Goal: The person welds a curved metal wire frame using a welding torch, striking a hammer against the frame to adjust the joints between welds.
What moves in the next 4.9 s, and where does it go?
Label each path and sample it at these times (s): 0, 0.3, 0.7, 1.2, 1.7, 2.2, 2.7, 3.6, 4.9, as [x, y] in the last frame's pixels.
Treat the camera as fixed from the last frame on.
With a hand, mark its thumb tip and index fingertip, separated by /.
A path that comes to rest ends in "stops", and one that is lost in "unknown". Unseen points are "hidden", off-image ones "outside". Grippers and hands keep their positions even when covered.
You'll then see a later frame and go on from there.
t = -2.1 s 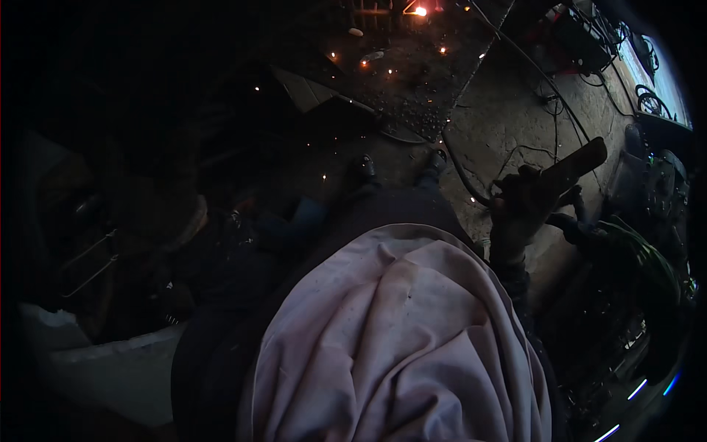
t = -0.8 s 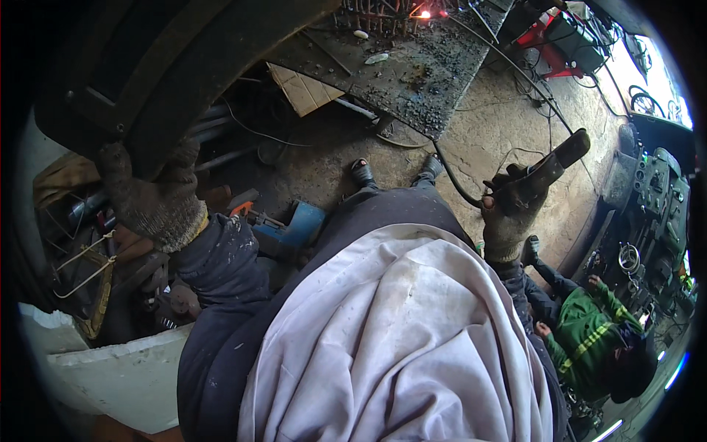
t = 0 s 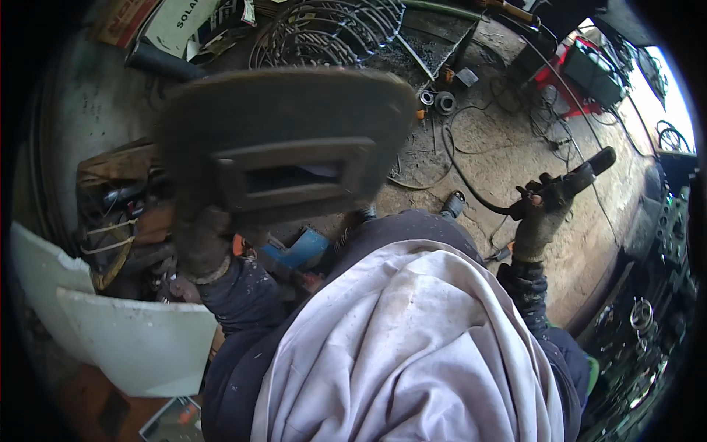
handheld welding face shield: [285, 149] [443, 203] [466, 174] [462, 127] [492, 102] [493, 69] [472, 27] outside outside
welding electrode holder with cable: [577, 180] [617, 155] [655, 112] hidden outside outside outside outside outside
left hand: [211, 205]/[203, 170] [409, 236]/[410, 208] [430, 209]/[434, 182] [431, 157]/[425, 143] [505, 126]/[477, 109] [503, 86]/[480, 83] [491, 46]/[460, 40] [523, 61]/[499, 56] outside
right hand: [531, 192]/[561, 178] [597, 171]/[597, 153] [632, 107]/[641, 94] unknown

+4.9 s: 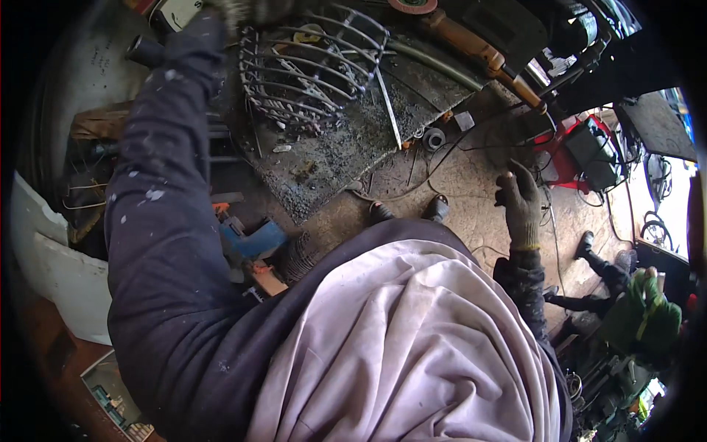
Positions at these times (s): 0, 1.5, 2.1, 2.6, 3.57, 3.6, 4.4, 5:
chipping hammer with metal handle: [387, 102] [393, 208] [349, 213] [360, 199] [359, 211] [352, 215] [349, 208] [345, 205]
left hand: [280, 8]/[278, 7] [266, 225]/[270, 221] [265, 233]/[274, 221] [274, 223]/[276, 218] [273, 225]/[283, 225] [274, 225]/[283, 226] [275, 224]/[284, 226] [287, 230]/[276, 216]
right hand: [506, 175]/[507, 163] [400, 237]/[399, 220] [368, 237]/[369, 219] [378, 225]/[381, 208] [370, 237]/[368, 213] [370, 238]/[368, 214] [370, 237]/[367, 212] [363, 235]/[365, 221]

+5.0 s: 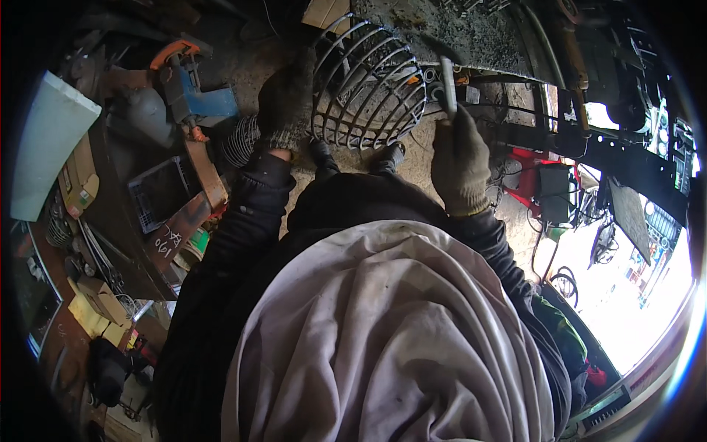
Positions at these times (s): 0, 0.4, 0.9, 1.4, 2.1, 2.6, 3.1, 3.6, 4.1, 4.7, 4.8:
chipping hammer with metal handle: [449, 80] [447, 83] [456, 89] [460, 86] [476, 106] [452, 96] [443, 102] [468, 104] [453, 97] [471, 125] [444, 111]
left hand: [305, 77]/[306, 53] [305, 72]/[302, 69] [310, 75]/[291, 57] [311, 78]/[304, 60] [307, 63]/[307, 80] [303, 80]/[302, 57] [309, 71]/[304, 72] [309, 77]/[306, 55] [301, 83]/[301, 56] [316, 75]/[307, 61] [309, 68]/[302, 68]
right hand: [441, 120]/[442, 110] [441, 124]/[438, 119] [448, 123]/[447, 107] [447, 122]/[455, 101] [457, 136]/[460, 118] [446, 132]/[451, 116] [441, 135]/[438, 121] [457, 138]/[448, 122] [447, 133]/[439, 124] [457, 147]/[448, 129] [448, 146]/[442, 132]

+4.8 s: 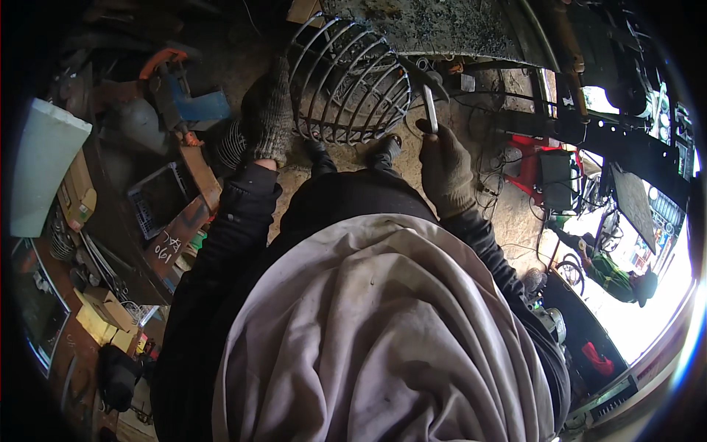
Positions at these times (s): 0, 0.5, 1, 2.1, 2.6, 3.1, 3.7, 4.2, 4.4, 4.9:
curved metal wire cage frame: [348, 81] [349, 82] [349, 82] [328, 72] [313, 79] [314, 82] [322, 82] [328, 80] [325, 81] [321, 82]
chipping hammer with metal handle: [429, 102] [439, 113] [447, 120] [420, 80] [447, 62] [456, 86] [437, 101] [428, 98] [420, 93] [422, 93]
left hand: [286, 68]/[281, 68] [289, 74]/[280, 61] [291, 76]/[282, 62] [256, 66]/[258, 74] [241, 84]/[234, 88] [232, 81]/[247, 88] [247, 82]/[253, 87] [248, 79]/[268, 83] [249, 79]/[264, 82] [243, 79]/[265, 83]
right hand: [434, 138]/[428, 124] [435, 140]/[428, 126] [438, 140]/[433, 126] [424, 118]/[420, 110] [452, 101]/[440, 98] [460, 115]/[452, 103] [436, 130]/[429, 119] [426, 130]/[423, 121] [425, 127]/[421, 111] [430, 124]/[424, 115]

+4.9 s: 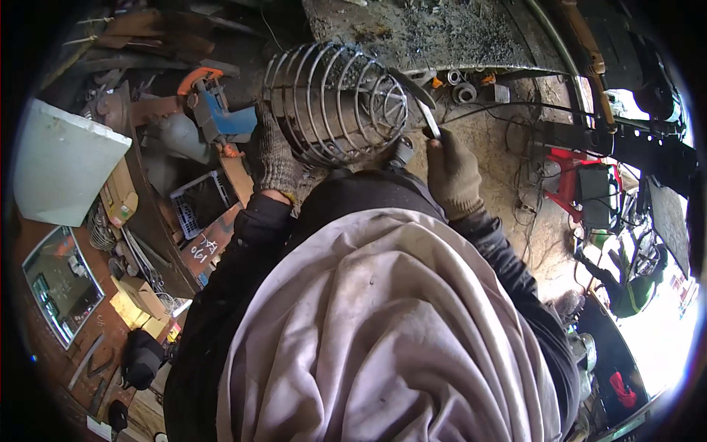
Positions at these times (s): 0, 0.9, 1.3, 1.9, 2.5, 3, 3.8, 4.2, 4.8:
curved metal wire cage frame: [335, 104] [300, 96] [309, 94] [331, 100] [331, 101] [329, 101] [336, 102] [345, 106] [348, 108]
chipping hammer with metal handle: [425, 112] [472, 101] [445, 102] [424, 93] [435, 106] [427, 118] [438, 88] [420, 84] [422, 52]
left hand: [259, 106]/[283, 107] [235, 106]/[251, 85] [238, 103]/[262, 85] [276, 109]/[288, 102] [262, 118]/[285, 115] [253, 110]/[283, 106] [278, 93]/[281, 87] [290, 101]/[293, 75] [295, 90]/[300, 83]
right hand: [434, 144]/[430, 134] [461, 135]/[451, 125] [442, 138]/[435, 126] [428, 142]/[429, 123] [434, 149]/[439, 126] [431, 145]/[433, 119] [434, 131]/[433, 118] [425, 129]/[429, 114] [416, 108]/[424, 83]

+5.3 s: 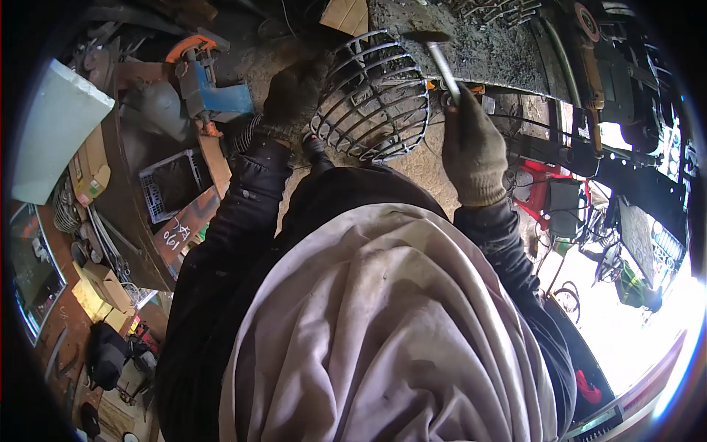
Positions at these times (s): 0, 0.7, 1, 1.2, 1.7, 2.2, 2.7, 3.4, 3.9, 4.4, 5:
chipping hammer with metal handle: [440, 62] [430, 60] [496, 35] [471, 55] [479, 51] [478, 50] [451, 53] [478, 54] [509, 86] [482, 104] [514, 86]
left hand: [322, 64]/[321, 60] [325, 74]/[328, 59] [329, 59]/[328, 71] [330, 60]/[328, 73] [334, 65]/[328, 71] [330, 61]/[330, 71] [330, 64]/[330, 70] [331, 61]/[329, 74] [330, 79]/[318, 72] [333, 68]/[321, 59] [341, 63]/[333, 48]
right hand: [454, 110]/[465, 85] [448, 106]/[456, 83] [489, 95]/[490, 76] [472, 110]/[475, 89] [471, 108]/[490, 73] [471, 109]/[483, 77] [464, 110]/[476, 79] [465, 110]/[476, 79] [481, 129]/[482, 111] [464, 135]/[472, 118] [490, 124]/[484, 110]

